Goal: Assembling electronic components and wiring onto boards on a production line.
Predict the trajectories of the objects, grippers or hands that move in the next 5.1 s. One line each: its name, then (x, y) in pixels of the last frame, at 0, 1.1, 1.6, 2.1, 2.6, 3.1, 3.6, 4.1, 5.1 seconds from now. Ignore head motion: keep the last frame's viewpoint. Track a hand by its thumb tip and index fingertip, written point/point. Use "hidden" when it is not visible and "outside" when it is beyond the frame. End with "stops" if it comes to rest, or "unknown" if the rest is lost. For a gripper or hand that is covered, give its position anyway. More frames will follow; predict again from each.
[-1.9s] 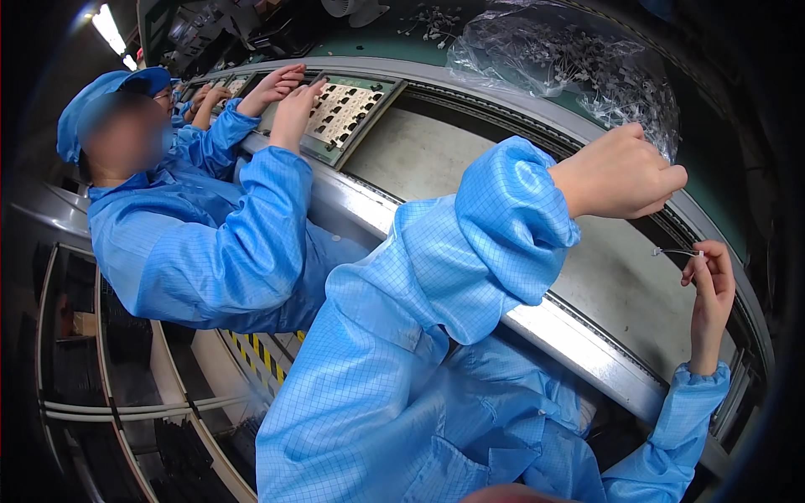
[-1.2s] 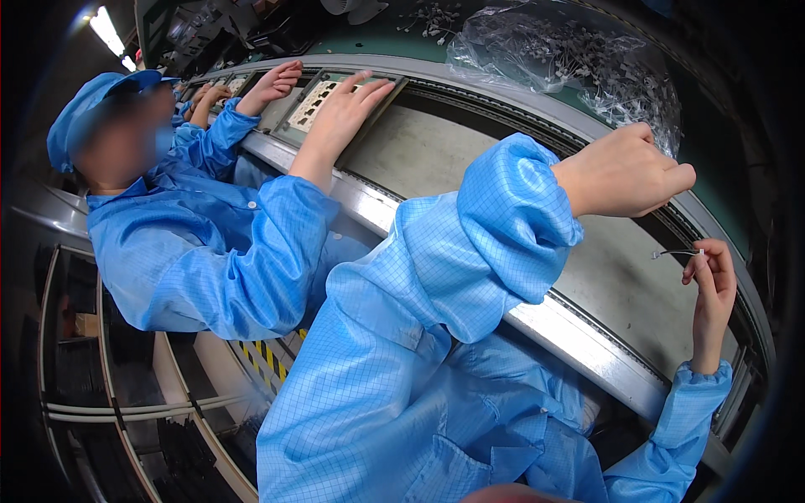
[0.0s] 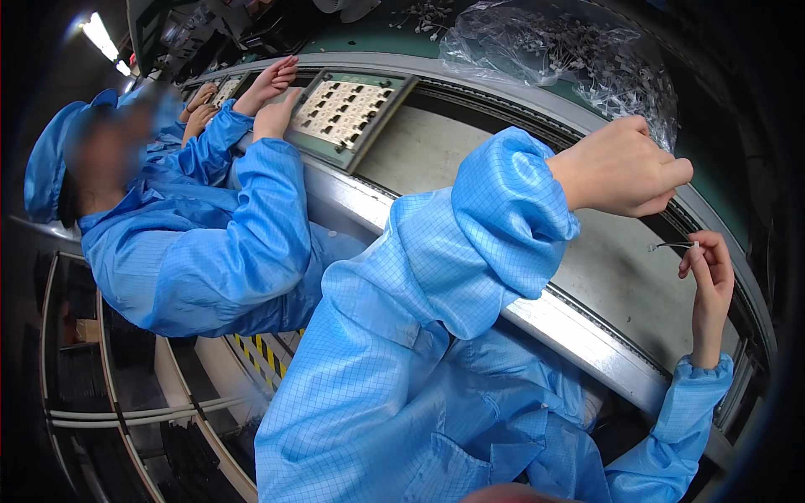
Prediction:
green carrier tray with circuit board panel: (345, 113) (427, 146) stops
short wire with white connectors: (673, 244) (692, 170) (515, 99) (514, 104) (465, 61) (470, 70) (476, 75) (477, 71) (460, 72)
short wire with white connectors: hidden hidden hidden hidden (407, 53) (412, 61) (417, 69) (414, 68) (422, 71)
left hand: (661, 190)/(661, 178) (366, 83)/(362, 97) (345, 26)/(350, 30) (388, 57)/(390, 58) (396, 75)/(395, 73) (386, 69)/(386, 66) (384, 92)/(388, 89) (381, 96)/(384, 92) (401, 24)/(405, 17)
right hand: (694, 249)/(689, 237) (729, 176)/(714, 160) (522, 61)/(521, 65) (510, 67)/(517, 69) (443, 50)/(455, 50) (437, 85)/(449, 77) (444, 83)/(459, 79) (444, 80)/(460, 74) (442, 94)/(450, 93)

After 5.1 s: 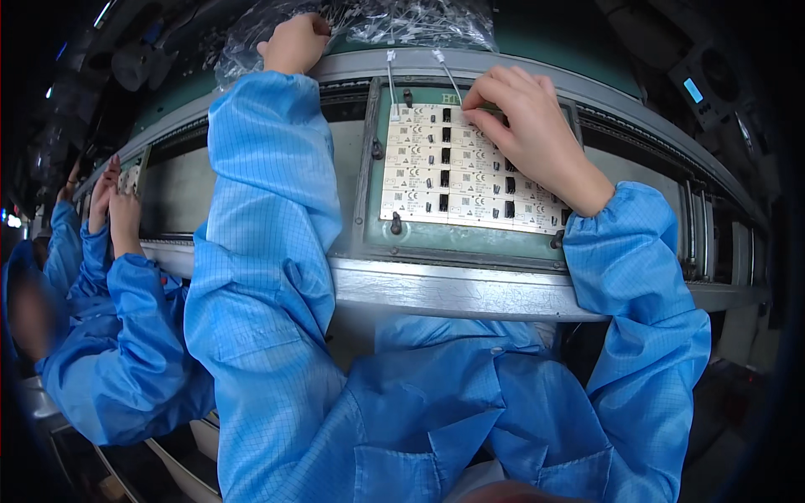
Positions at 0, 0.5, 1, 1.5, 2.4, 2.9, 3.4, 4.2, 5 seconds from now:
short wire with white connectors: hidden hidden hidden outside (398, 101) (396, 95) stops
left hand: (323, 36)/(322, 28) (310, 9)/(307, 7) (319, 9)/(316, 5) (281, 20)/(284, 13) (387, 139)/(387, 135) (398, 146)/(398, 144) (317, 40)/(310, 27) (307, 34)/(306, 30) outside
right hand: (470, 112)/(475, 109) (466, 115)/(469, 113) (484, 127)/(472, 119) (374, 3)/outside outside outside outside (544, 118)/(544, 109) (536, 134)/(535, 126)

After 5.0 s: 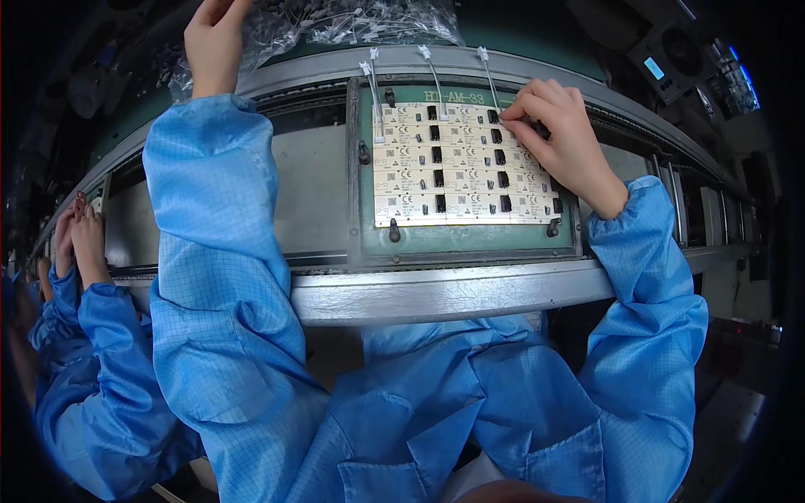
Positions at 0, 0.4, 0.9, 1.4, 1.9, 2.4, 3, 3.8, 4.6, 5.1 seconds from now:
short wire with white connectors: hidden outside outside outside (353, 18) (446, 89) (431, 102) (451, 103) stops
short wire with white connectors: hidden hidden hidden hidden hidden (539, 63) (563, 71) (547, 75) (510, 88) (509, 83)
left hand: outside (181, 4)/outside outside (335, 9)/outside (341, 18)/(351, 15) (439, 127)/(444, 119) (414, 143)/(417, 139) (430, 169)/(436, 153) (301, 34)/(303, 29) (311, 36)/(311, 29)
right hand: (515, 125)/(513, 118) (539, 143)/(524, 125) (594, 162)/(590, 124) (504, 44)/(485, 14) outside (588, 59)/(576, 42) (604, 78)/(602, 79) (597, 107)/(572, 82) (555, 123)/(539, 110) (550, 118)/(541, 107)

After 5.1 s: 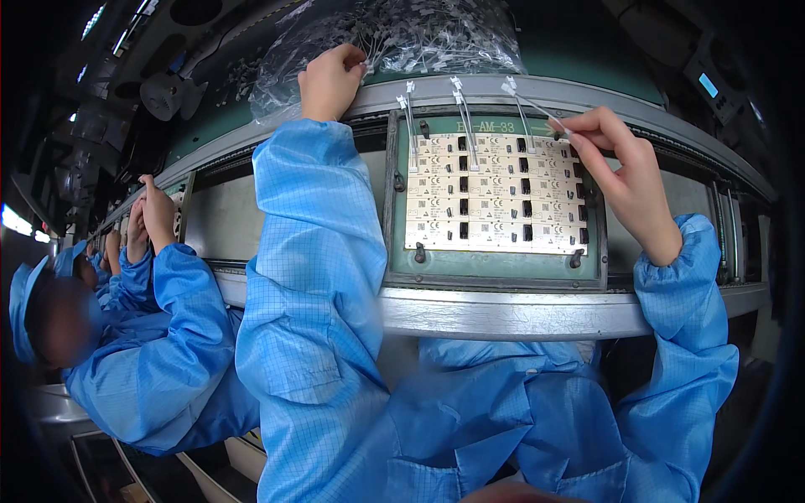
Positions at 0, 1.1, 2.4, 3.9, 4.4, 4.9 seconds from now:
short wire with white connectors: (536, 107) (535, 129) hidden (526, 133) stops
short wire with white connectors: hidden hidden hidden (596, 103) (578, 113) (537, 122)
left hand: (360, 65)/(360, 57) (329, 32)/(331, 24) (410, 196)/(413, 190) (378, 93)/(391, 80) (377, 55)/(370, 47) (339, 26)/(344, 20)
right hand: (576, 141)/(568, 129) (553, 169)/(551, 163) outside (627, 133)/(616, 121) (612, 155)/(601, 142) (551, 156)/(554, 146)

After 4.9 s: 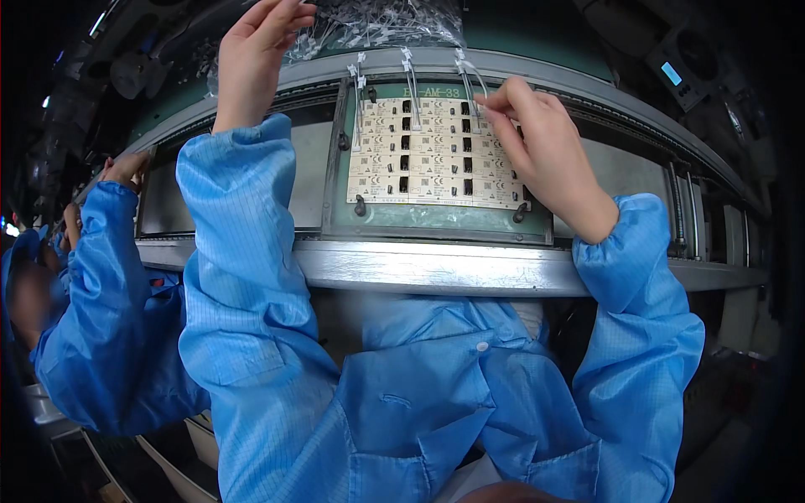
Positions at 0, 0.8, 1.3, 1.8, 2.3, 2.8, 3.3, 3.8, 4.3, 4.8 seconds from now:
short wire with white connectors: (479, 83) (480, 108) (470, 111) stops
short wire with white connectors: hidden (421, 44) (411, 78) (409, 83) (407, 88) (402, 102) (407, 104) stops
short wire with white connectors: hidden hidden hidden hidden hidden hidden (549, 68) (560, 93) (548, 88) (507, 82)
left hand: outside (390, 31)/(403, 21) (421, 129)/(425, 117) (416, 149)/(420, 136) (405, 126)/(404, 124) (391, 146)/(392, 145) (401, 146)/(400, 143) (402, 174)/(407, 158) (332, 28)/(338, 21) (290, 2)/outside
right hand: (493, 114)/(495, 104) (497, 151)/(496, 146) (510, 125)/(489, 117) (369, 21)/(375, 19) outside outside (588, 76)/(574, 71) (587, 84)/(580, 94) (558, 117)/(564, 114) (534, 124)/(526, 117)

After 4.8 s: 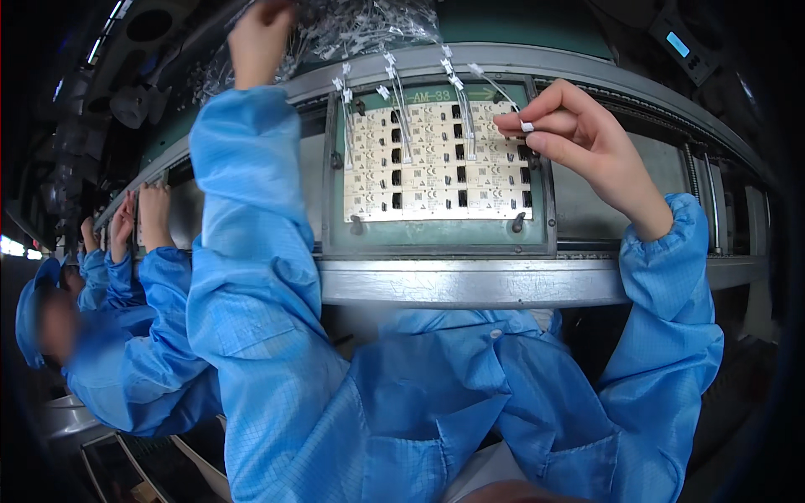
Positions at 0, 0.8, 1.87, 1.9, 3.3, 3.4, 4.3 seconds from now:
short wire with white connectors: (502, 92) (481, 136) (481, 138) (480, 138) stops
short wire with white connectors: hidden (347, 105) (346, 116) (347, 115) (358, 145) stops
left hand: (282, 15)/(277, 6) (335, 144)/(342, 133) (339, 145)/(343, 135) (340, 144)/(343, 134) (303, 86)/(304, 70) (277, 39)/(278, 34) (292, 34)/(294, 32)
right hand: (535, 134)/(527, 124) (505, 184)/(503, 179) (522, 191)/(499, 179) (523, 194)/(499, 182) (536, 120)/(498, 94) (521, 123)/(484, 102) (493, 85)/(476, 78)

